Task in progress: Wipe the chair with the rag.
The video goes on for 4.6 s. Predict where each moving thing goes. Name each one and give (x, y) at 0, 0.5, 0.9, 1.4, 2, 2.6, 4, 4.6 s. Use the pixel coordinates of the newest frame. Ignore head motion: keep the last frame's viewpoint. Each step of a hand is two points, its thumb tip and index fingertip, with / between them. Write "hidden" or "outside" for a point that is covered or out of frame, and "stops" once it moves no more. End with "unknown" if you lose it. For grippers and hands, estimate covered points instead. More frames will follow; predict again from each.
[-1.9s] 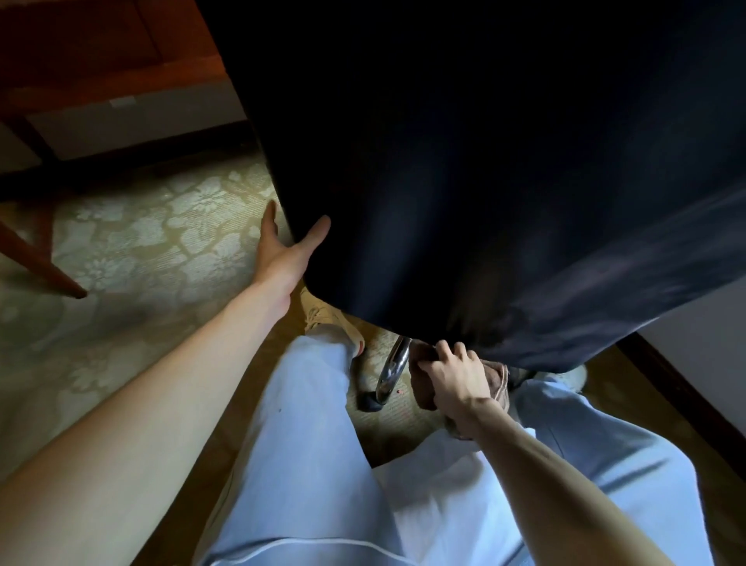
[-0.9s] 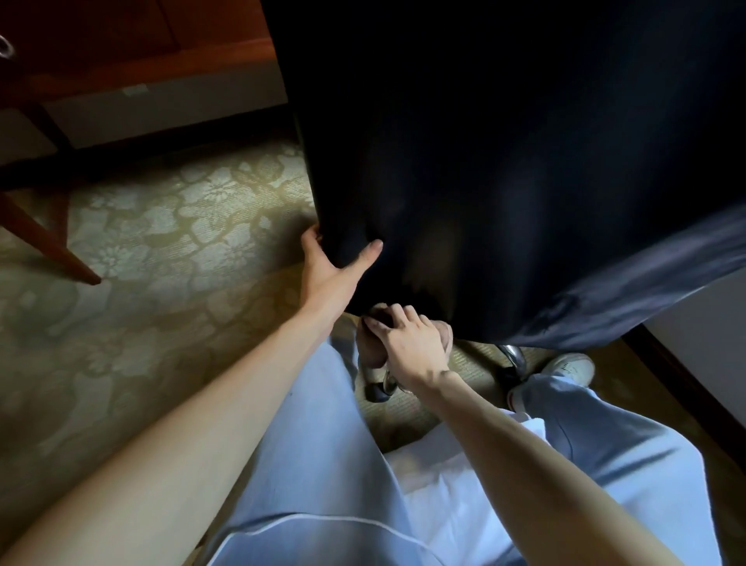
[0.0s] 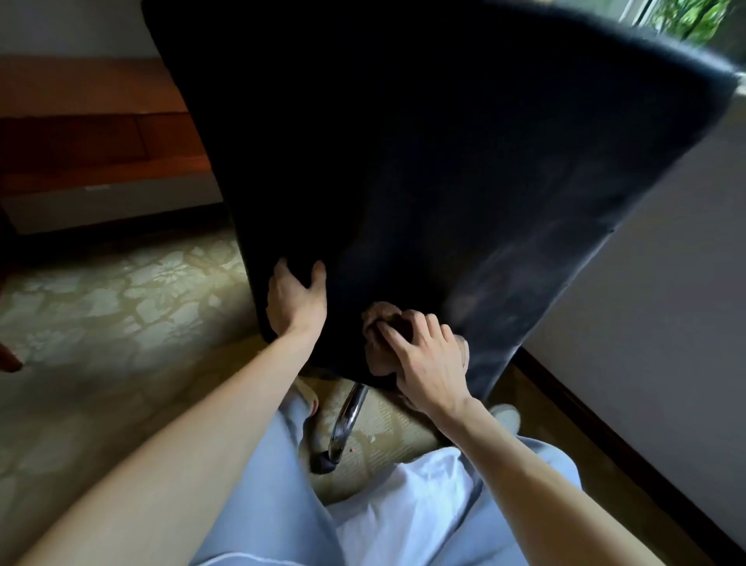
brown rag: (406, 347) (453, 211) (590, 73) (474, 257) (644, 74) (450, 327) (413, 385) (502, 251)
black swivel office chair: (408, 198) (379, 269) (386, 271) (378, 254) (394, 261) (416, 238) (432, 224) (401, 234)
left hand: (316, 259)/(282, 255) (364, 148)/(303, 115) (401, 60)/outside (409, 65)/outside (438, 82)/outside (491, 120)/(482, 11) (392, 301)/(405, 260) (386, 302)/(377, 259)
right hand: (407, 377)/(387, 330) (458, 261)/(432, 181) (565, 132)/(549, 10) (453, 266)/(432, 233) (611, 122)/(595, 24) (440, 347)/(423, 312) (406, 396)/(388, 369) (501, 266)/(490, 240)

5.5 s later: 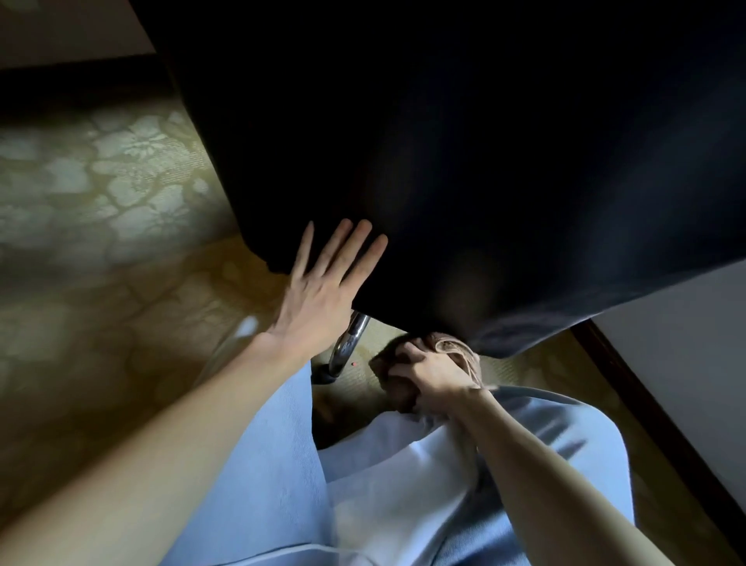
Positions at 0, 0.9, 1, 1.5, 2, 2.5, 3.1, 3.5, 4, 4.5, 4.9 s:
brown rag: (422, 369) (653, 201) (587, 225) (439, 342) (562, 275) (420, 344) (443, 331) (450, 328) (400, 368) (391, 379) (408, 367)
black swivel office chair: (431, 158) (410, 127) (406, 122) (437, 124) (412, 130) (435, 131) (438, 137) (408, 147) (420, 158) (430, 151) (404, 137)
left hand: (335, 288)/(378, 236) (347, 299)/(338, 224) (346, 309)/(342, 231) (338, 292)/(319, 226) (334, 282)/(316, 233) (336, 297)/(335, 235) (349, 304)/(331, 243) (328, 292)/(328, 238) (336, 296)/(333, 236) (344, 313)/(345, 247) (325, 282)/(320, 225)
right hand: (408, 401)/(387, 372) (626, 232)/(604, 183) (544, 247)/(529, 210) (438, 366)/(408, 333) (549, 287)/(536, 255) (413, 368)/(392, 335) (445, 351)/(418, 311) (437, 340)/(420, 324) (392, 395)/(371, 364) (386, 396)/(356, 349) (402, 392)/(381, 359)

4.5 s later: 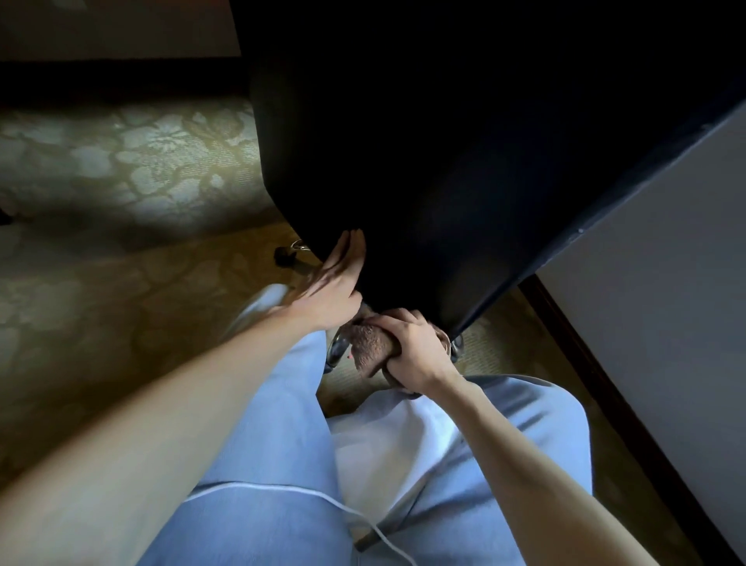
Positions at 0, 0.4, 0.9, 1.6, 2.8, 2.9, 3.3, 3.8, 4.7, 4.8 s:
brown rag: (390, 348) (408, 334) (397, 353) (400, 330) outside outside (336, 105) outside (332, 100) outside
black swivel office chair: (437, 152) (416, 138) (438, 143) (452, 118) (370, 177) (377, 162) (367, 127) (298, 48) (310, 38) (304, 53)
left hand: (353, 289)/(358, 230) (338, 259)/(338, 209) (351, 263)/(344, 217) (349, 257)/(352, 223) unknown
right hand: (386, 360)/(361, 321) (401, 356)/(384, 326) (377, 359)/(366, 345) (400, 361)/(375, 322) unknown

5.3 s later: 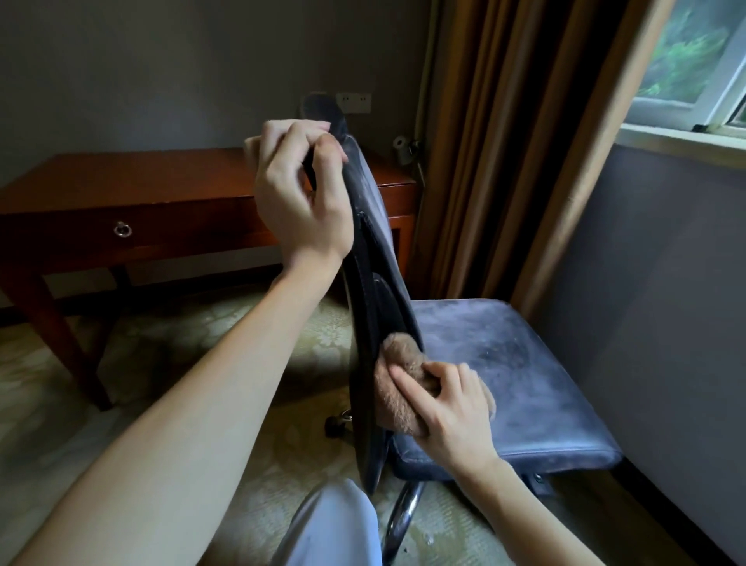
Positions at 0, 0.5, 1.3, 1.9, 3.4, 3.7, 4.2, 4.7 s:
brown rag: (414, 385) (422, 410) (414, 427) (417, 372) (408, 387) (415, 442) (413, 410) (394, 423)
black swivel office chair: (394, 321) (404, 337) (399, 338) (394, 327) (395, 329) (398, 335) stops
left hand: (312, 140)/(334, 164) (316, 142)/(334, 162) (316, 147)/(332, 170) (378, 247)/(317, 194) (366, 275)/(337, 259) (365, 275)/(338, 264) (369, 276)/(336, 255) (370, 278)/(341, 260)
right hand: (405, 400)/(396, 357) (420, 438)/(408, 376) (415, 451)/(398, 392) (421, 390)/(417, 329) (403, 417)/(406, 357) (415, 474)/(404, 410) (413, 437)/(415, 370) (394, 462)/(387, 384)

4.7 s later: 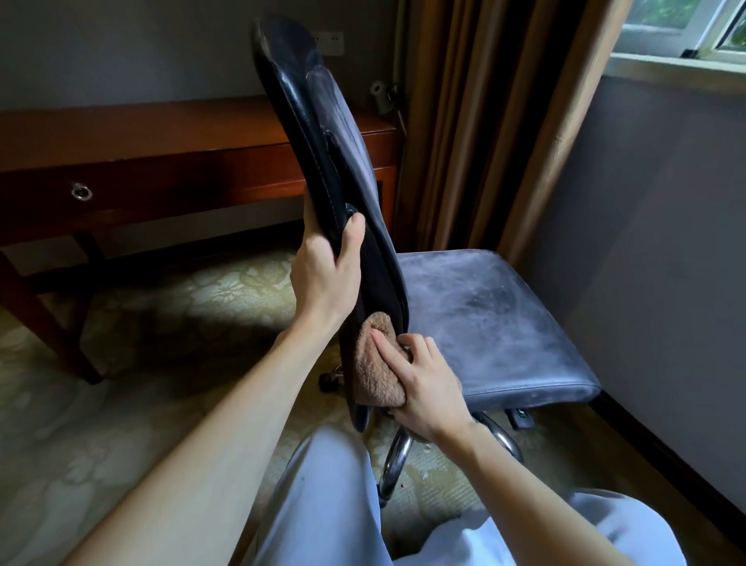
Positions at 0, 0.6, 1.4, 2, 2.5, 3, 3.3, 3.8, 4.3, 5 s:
brown rag: (385, 364) (391, 325) (338, 334) (348, 333) (367, 167) (408, 161) (397, 143) (390, 83) (375, 39) (331, 74)
black swivel office chair: (385, 280) (376, 284) (353, 252) (360, 225) (359, 237) (391, 223) (383, 204) (395, 186) (397, 203) (356, 172)
left hand: (351, 214)/(320, 201) (340, 212)/(322, 250) (299, 194)/(297, 199) (295, 168)/(279, 193) (250, 52)/(239, 30) outside (275, 5)/(313, 64) outside outside outside
right hand: (387, 400)/(376, 327) (403, 352)/(368, 286) (330, 374)/(330, 314) (348, 341)/(328, 293) (368, 197)/(354, 94) (400, 177)/(372, 93) (395, 164)/(361, 86) (385, 84)/(355, 19) (373, 55)/outside (317, 73)/(312, 17)

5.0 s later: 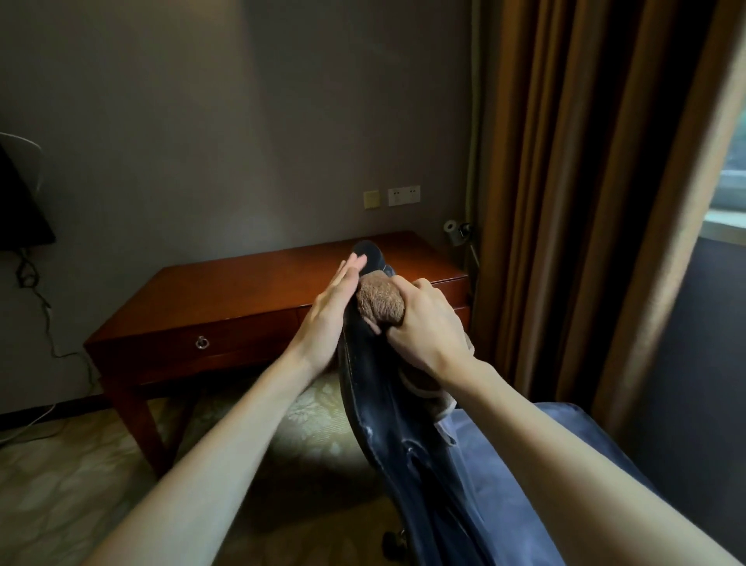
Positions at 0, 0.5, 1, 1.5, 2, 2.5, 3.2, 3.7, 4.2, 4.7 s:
brown rag: (396, 321) (452, 421) (438, 426) (400, 306) (413, 333) (429, 379) (394, 279) (399, 286) (456, 371) (469, 428)
black swivel office chair: (414, 438) (456, 517) (447, 486) (392, 398) (403, 417) (421, 428) (388, 348) (392, 355) (422, 426) (453, 493)
left hand: (359, 264)/(363, 252) (394, 302)/(420, 331) (352, 304)/(381, 355) (337, 310)/(357, 352) (352, 299)/(373, 342) (342, 255)/(373, 294) (334, 267)/(362, 301) (340, 260)/(362, 300) (343, 257)/(377, 288) (371, 283)/(388, 342)
right hand: (385, 323)/(383, 277) (445, 437)/(429, 381) (445, 447)/(411, 376) (388, 304)/(389, 271) (409, 335)/(398, 293) (424, 387)/(407, 336) (386, 271)/(381, 260) (396, 283)/(383, 265) (450, 369)/(420, 349) (451, 429)/(431, 394)

